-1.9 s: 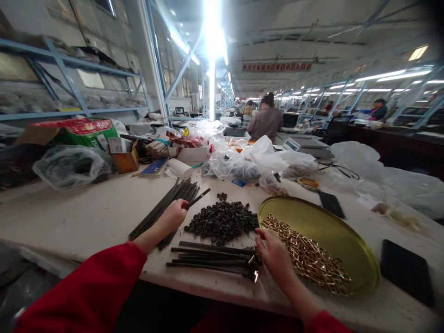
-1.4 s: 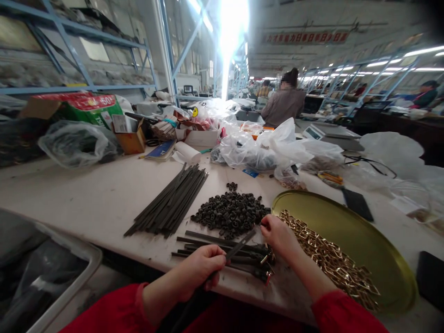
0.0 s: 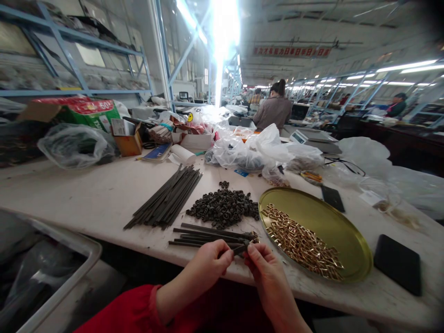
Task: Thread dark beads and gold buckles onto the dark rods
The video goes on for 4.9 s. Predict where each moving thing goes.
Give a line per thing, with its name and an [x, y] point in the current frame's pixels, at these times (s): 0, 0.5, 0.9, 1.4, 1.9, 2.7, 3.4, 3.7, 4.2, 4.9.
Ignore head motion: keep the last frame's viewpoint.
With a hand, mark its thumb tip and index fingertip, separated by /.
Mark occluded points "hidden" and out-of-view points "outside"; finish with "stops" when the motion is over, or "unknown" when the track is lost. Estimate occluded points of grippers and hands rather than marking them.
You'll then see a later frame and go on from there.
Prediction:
dark flat rod: [234, 251] [241, 260] [236, 251] [238, 240] [236, 242] [230, 251] [234, 254] [234, 255] [231, 251] [236, 253]
dark ring bead: [246, 246] [244, 261] hidden hidden hidden hidden hidden hidden hidden hidden
gold buckle: hidden hidden hidden hidden [246, 247] [240, 261] [243, 257] [242, 257] [241, 262] [254, 249]
left hand: [233, 253]/[230, 265] [239, 266]/[243, 272] [239, 253]/[237, 253] [235, 245]/[233, 255] [243, 249]/[240, 255] [235, 257]/[232, 262] [244, 261]/[239, 267] [247, 260]/[240, 267] [244, 257]/[238, 267] [231, 258]/[232, 272]
right hand: [249, 246]/[250, 249] [248, 261]/[246, 256] [247, 251]/[243, 249] [276, 223]/[276, 221] [248, 245]/[250, 248] [235, 273]/[235, 251] [246, 255]/[245, 255] [246, 256]/[244, 258] [242, 260]/[243, 254] [255, 251]/[255, 242]

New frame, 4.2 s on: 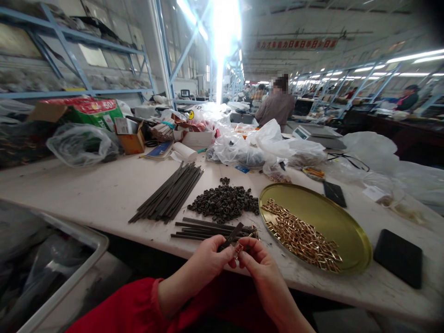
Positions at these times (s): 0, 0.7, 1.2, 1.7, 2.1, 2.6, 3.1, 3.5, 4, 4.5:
dark flat rod: [229, 241] [233, 243] [234, 253] [233, 251] [241, 251] [243, 255] [241, 250] [233, 249] [233, 266] [234, 265]
gold buckle: [237, 252] [251, 240] [246, 247] [242, 247] [234, 259] [234, 259] [234, 256] [235, 250] [235, 265] [235, 262]
left hand: [241, 246]/[235, 256] [228, 247]/[229, 260] [227, 257]/[225, 271] [229, 254]/[228, 268] [233, 265]/[234, 269] [234, 266]/[232, 268] [234, 259]/[231, 261] [231, 254]/[229, 257] [233, 267]/[230, 271] [233, 265]/[234, 272]
right hand: [238, 249]/[240, 244] [251, 241]/[252, 234] [249, 247]/[248, 241] [242, 250]/[240, 242] [236, 257]/[235, 265] [239, 260]/[236, 260] [237, 253]/[238, 261] [245, 263]/[236, 250] [236, 273]/[241, 271] [239, 266]/[238, 269]

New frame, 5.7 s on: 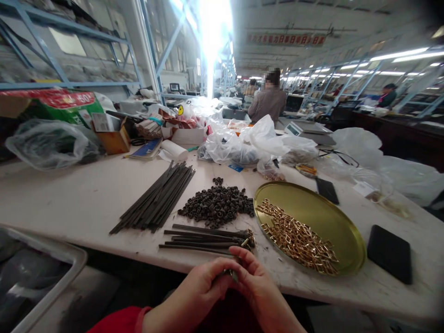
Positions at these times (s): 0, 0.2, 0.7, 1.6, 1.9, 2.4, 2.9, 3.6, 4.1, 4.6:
dark flat rod: [230, 274] [229, 255] [226, 246] [221, 263] [222, 263] [227, 266] [228, 268] [229, 285] stops
gold buckle: [231, 272] hidden hidden hidden hidden hidden hidden hidden hidden [243, 281]
left hand: [232, 278]/[241, 273] [231, 256]/[228, 266] [226, 242]/[223, 251] [231, 265]/[232, 267] [226, 268]/[230, 271] [227, 268]/[227, 282] [226, 272]/[229, 283] [228, 276]/[232, 263] [231, 283]/[230, 290] [228, 292]/[223, 289]
right hand: [233, 265]/[231, 251] [239, 234]/[235, 233] [249, 215]/[246, 217] [233, 261]/[235, 266] [231, 273]/[236, 279] [236, 264]/[237, 270] [231, 271]/[228, 265] [234, 273]/[226, 259] [234, 279]/[230, 271] [231, 276]/[232, 285]

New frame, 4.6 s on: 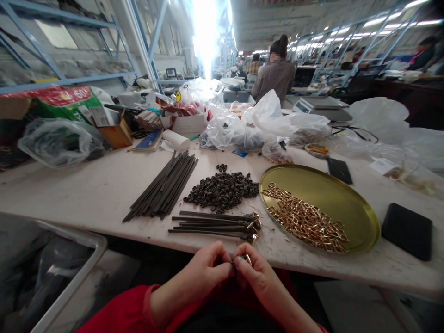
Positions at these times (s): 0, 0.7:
left hand: [233, 269]/[229, 267] [232, 260]/[231, 260]

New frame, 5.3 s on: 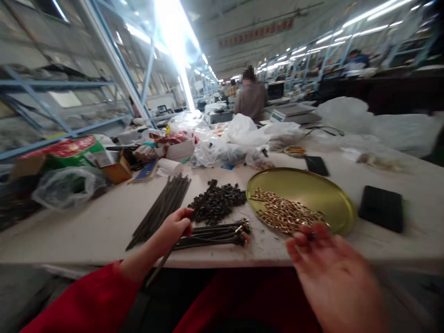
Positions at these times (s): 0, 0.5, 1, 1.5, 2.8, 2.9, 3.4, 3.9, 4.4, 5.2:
dark flat rod: [165, 257] [228, 259] [227, 258] [224, 259] [228, 292] [227, 289] [222, 249] [218, 247] [215, 243] [217, 243]
dark ring bead: [310, 237] [295, 252] hidden hidden hidden hidden hidden hidden hidden hidden
left hand: [190, 222]/[196, 214] [224, 269]/[226, 267] [224, 269]/[225, 269] [221, 266]/[223, 268] [229, 287]/[239, 294] [229, 279]/[241, 292] [223, 251]/[221, 262] [218, 247]/[219, 257] [215, 245]/[215, 251] [214, 247]/[215, 254]
right hand: [324, 239]/[316, 231] [308, 247]/[300, 240] [301, 245]/[294, 237] [297, 242]/[291, 233] [246, 261]/[254, 275] [241, 263]/[247, 276] [266, 210]/[267, 212] [238, 201]/[237, 201] [234, 205]/[232, 205] [230, 233]/[232, 229]

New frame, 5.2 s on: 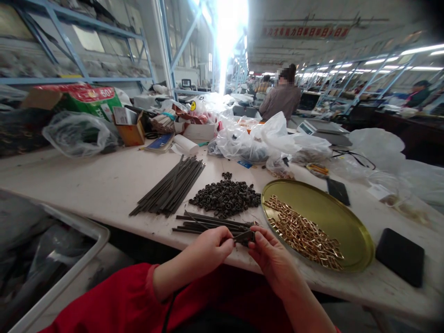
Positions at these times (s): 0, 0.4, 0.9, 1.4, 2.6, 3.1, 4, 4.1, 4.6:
dark flat rod: [236, 239] [236, 245] [237, 252] [233, 262] [224, 265] [220, 278] [232, 272] stops
dark ring bead: [253, 237] [246, 242] hidden hidden [245, 256] [246, 258] [245, 264] [243, 264] [245, 270]
left hand: [232, 242]/[232, 250] [231, 246]/[230, 257] [232, 255]/[232, 266] [234, 267]/[237, 270] [229, 263]/[234, 274] [229, 271]/[240, 281] [230, 277]/[232, 285] [228, 275]/[230, 285] [227, 275]/[227, 286]
right hand: [255, 234]/[253, 229] [246, 242]/[245, 236] [249, 245]/[250, 239] [242, 259]/[239, 257] [245, 252]/[244, 250] [247, 256]/[246, 255] [246, 262]/[245, 258] [245, 262]/[243, 259] [246, 267]/[244, 266]

